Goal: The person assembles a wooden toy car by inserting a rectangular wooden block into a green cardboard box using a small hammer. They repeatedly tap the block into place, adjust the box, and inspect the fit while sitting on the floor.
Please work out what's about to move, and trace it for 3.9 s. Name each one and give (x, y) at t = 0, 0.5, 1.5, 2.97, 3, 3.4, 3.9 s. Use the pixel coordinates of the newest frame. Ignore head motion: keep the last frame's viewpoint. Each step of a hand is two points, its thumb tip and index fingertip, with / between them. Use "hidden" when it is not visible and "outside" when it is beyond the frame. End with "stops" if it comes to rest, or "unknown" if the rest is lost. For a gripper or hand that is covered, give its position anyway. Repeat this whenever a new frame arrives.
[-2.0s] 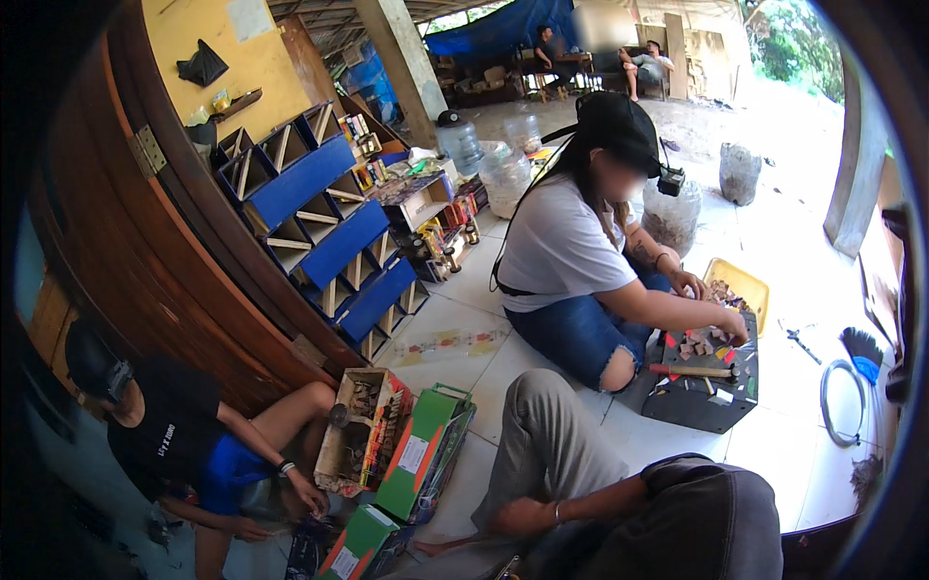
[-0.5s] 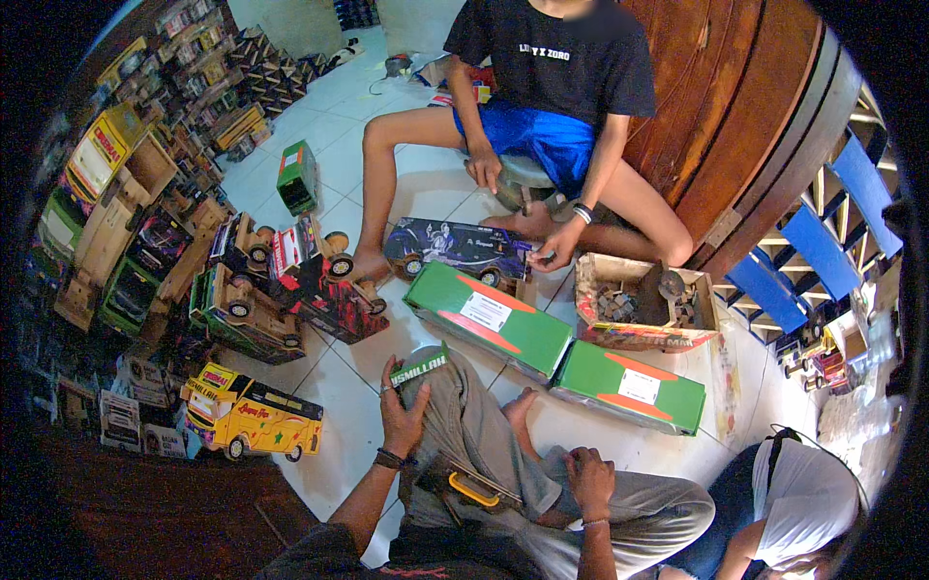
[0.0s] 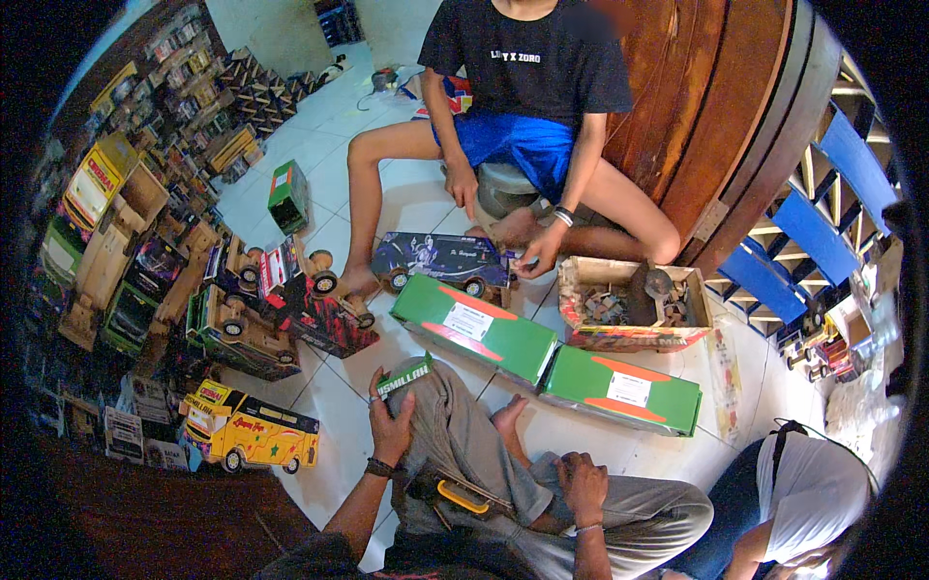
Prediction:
green BISMILLAH sticker strip: (404, 378) (404, 377) (400, 377) hidden hidden (504, 402) (516, 425)
left hand: (413, 394)/(380, 368) (413, 395)/(378, 367) (409, 396)/(375, 370) (513, 424)/(512, 407) (512, 424)/(510, 408) (513, 423)/(514, 407) (522, 423)/(529, 415)
right hand: (558, 463)/(568, 463) (556, 464)/(569, 463) (554, 465)/(567, 464) (544, 447)/(554, 441) (544, 447)/(554, 442) (543, 448)/(553, 443) (516, 451)/(541, 422)

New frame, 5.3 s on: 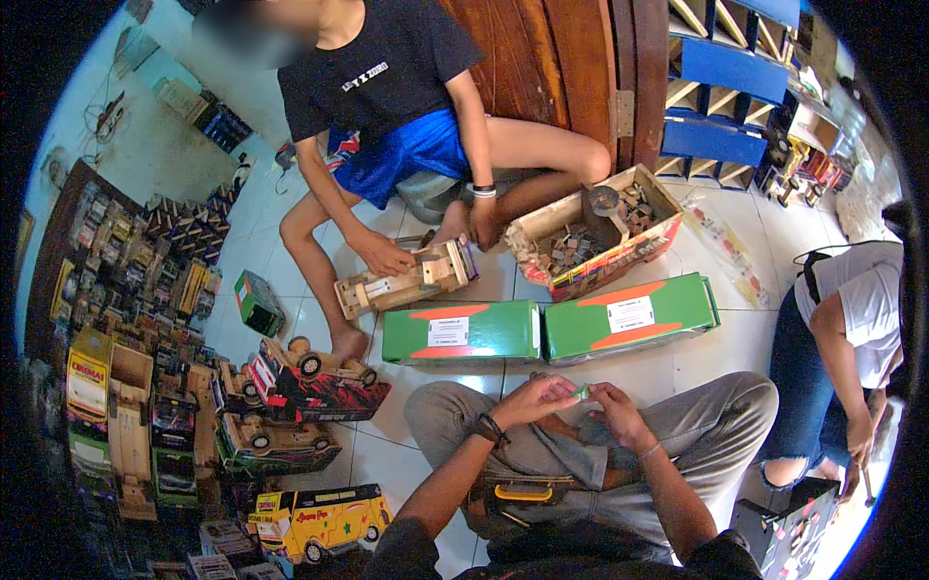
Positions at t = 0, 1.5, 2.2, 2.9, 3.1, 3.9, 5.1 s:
green BISMILLAH sticker strip: (579, 393) (562, 392) (554, 403) (549, 388) (538, 397) (533, 405) (566, 424)
dark purple wooden toy truck: (406, 280) (284, 322) (285, 314) stops
left hand: (573, 403)/(572, 391) (272, 305)/(256, 303) (480, 338)/(477, 342) (538, 397)/(535, 362) (528, 386)/(526, 359) (536, 386)/(540, 387) (347, 312)/(329, 291)
right hand: (595, 386)/(586, 392) (577, 407)/(581, 409) (582, 394)/(575, 401) (576, 404)/(562, 397) (562, 424)/(550, 419) (559, 429)/(548, 420) (592, 423)/(589, 432)

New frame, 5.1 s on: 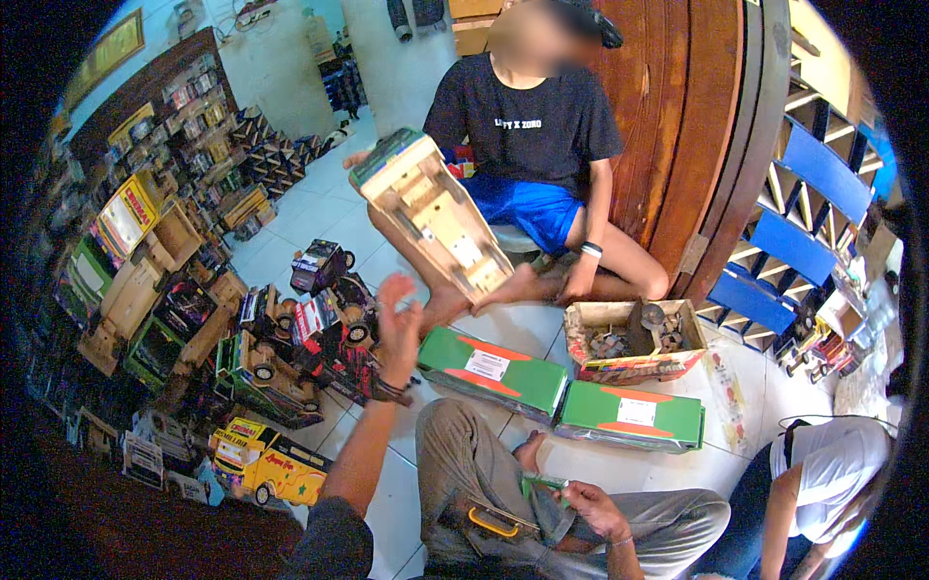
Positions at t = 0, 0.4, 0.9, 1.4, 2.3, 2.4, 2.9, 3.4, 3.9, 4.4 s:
green BISMILLAH sticker strip: (544, 483) (599, 457) (683, 462) hidden hidden hidden hidden hidden (612, 365) (677, 458)
green wooden toy bus with eyes on windshield: (431, 217) (446, 243) (504, 328) (618, 459) (639, 474) (644, 476) (596, 420) (608, 426) (630, 467) (636, 469)
left hand: (424, 305)/(412, 282) (430, 288)/(414, 236) (491, 424)/(470, 353) (597, 526)/(547, 437) (632, 539)/(639, 493) (633, 539)/(642, 487) (618, 487)/(558, 419) (630, 494)/(583, 429) (602, 519)/(607, 483) (601, 507)/(606, 486)
right hand: (567, 490)/(560, 497) (613, 479)/(601, 473) (692, 471)/(680, 446) (675, 480)/(671, 458) (658, 402)/(638, 395) (654, 399)/(632, 399) (610, 351)/(588, 352) (607, 357)/(584, 361) (627, 381)/(604, 384) (708, 484)/(698, 477)

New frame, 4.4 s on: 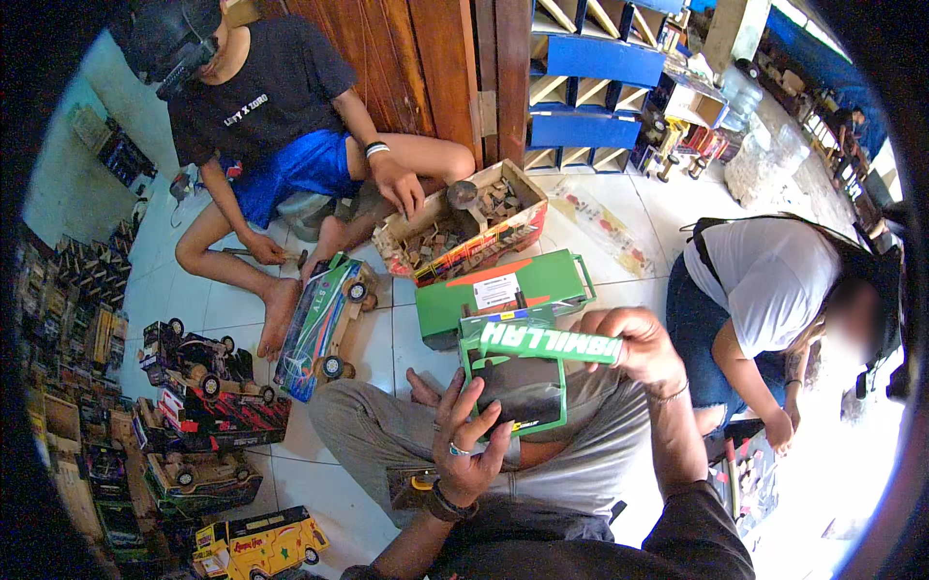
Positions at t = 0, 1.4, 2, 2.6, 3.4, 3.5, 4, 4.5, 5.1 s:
green BISMILLAH sticker strip: (552, 342) (498, 366) (504, 383) (504, 378) (492, 390) (485, 395) (463, 384) (461, 381) (460, 377)
green wooden toy bus with eyes on windshield: (515, 374) (490, 350) (496, 367) (499, 368) (490, 374) (485, 378) (467, 375) stops
left hand: (510, 426)/(495, 407) (470, 408)/(448, 360) (485, 433)/(446, 369) (456, 424)/(432, 377) (446, 419)/(426, 382) (442, 419)/(413, 380) (447, 421)/(399, 382) stops
right hand: (609, 354)/(593, 349) (529, 424)/(542, 307) (530, 420)/(542, 296) (523, 429)/(548, 301) (557, 404)/(542, 334) (542, 438)/(535, 337) (511, 430)/(523, 339) (510, 417)/(521, 341) (511, 408)/(516, 340)

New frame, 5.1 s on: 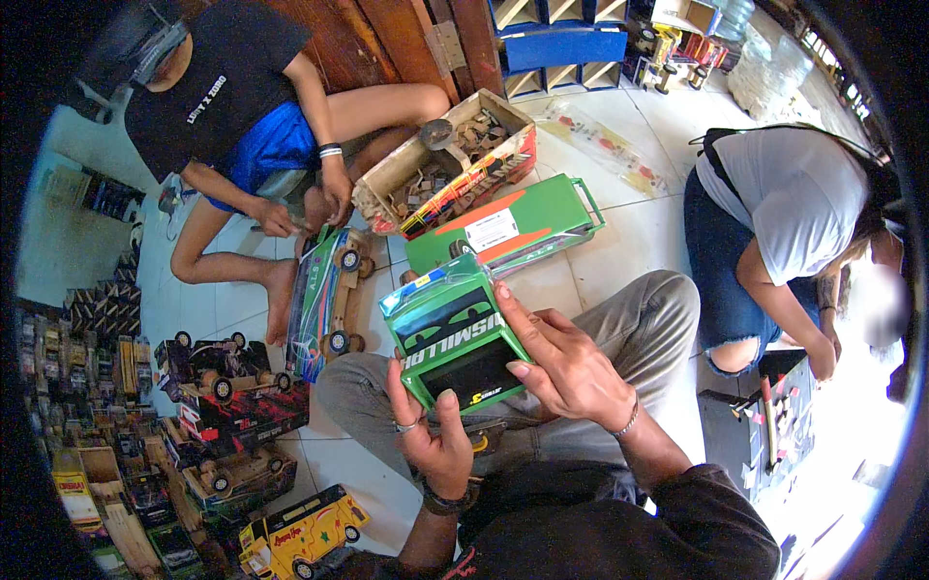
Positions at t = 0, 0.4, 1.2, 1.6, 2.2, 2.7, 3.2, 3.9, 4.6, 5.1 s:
green BISMILLAH sticker strip: (451, 339) (456, 339) (487, 376) (471, 377) (462, 377) (483, 364) (499, 347) (499, 343) (496, 349) (453, 359)
green wooden toy bus with eyes on windshield: (454, 336) (453, 336) (471, 351) (458, 352) (456, 359) (473, 346) (487, 332) (488, 330) (485, 336) (449, 344)
left hand: (445, 393)/(387, 361) (445, 394)/(397, 359) (457, 415)/(429, 385) (445, 416)/(419, 387) (433, 417)/(406, 392) (442, 400)/(422, 373) (447, 389)/(434, 365) (445, 382)/(435, 355) (447, 392)/(436, 370) (400, 385)/(386, 364)
right hand: (513, 369)/(508, 289) (517, 365)/(508, 289) (536, 364)/(516, 289) (524, 364)/(505, 299) (520, 353)/(502, 306) (534, 352)/(518, 299) (559, 333)/(535, 295) (556, 331)/(534, 297) (552, 337)/(536, 289) (514, 366)/(511, 299)

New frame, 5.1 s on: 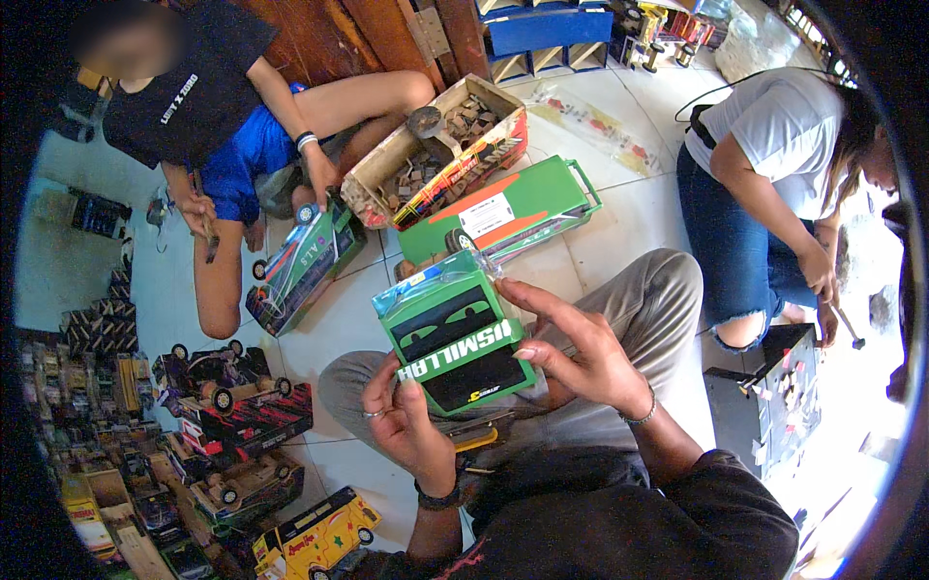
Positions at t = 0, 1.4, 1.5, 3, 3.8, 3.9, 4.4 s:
green BISMILLAH sticker strip: (457, 352) (470, 388) (470, 388) (499, 342) (487, 283) stops
green wooden toy bus with eyes on windshield: (453, 336) (457, 357) (457, 357) (493, 318) (481, 275) stops
left hand: (404, 383)/(388, 362) (445, 392)/(386, 345) (447, 395)/(387, 346) (479, 342)/(423, 296) (426, 295)/(415, 240) (423, 295)/(419, 242) (417, 297)/(443, 258)
right hand: (522, 355)/(515, 286) (485, 385)/(496, 267) (486, 388)/(496, 270) (539, 315)/(540, 226) (554, 239)/(522, 194) (543, 242)/(520, 191) (539, 249)/(521, 195)

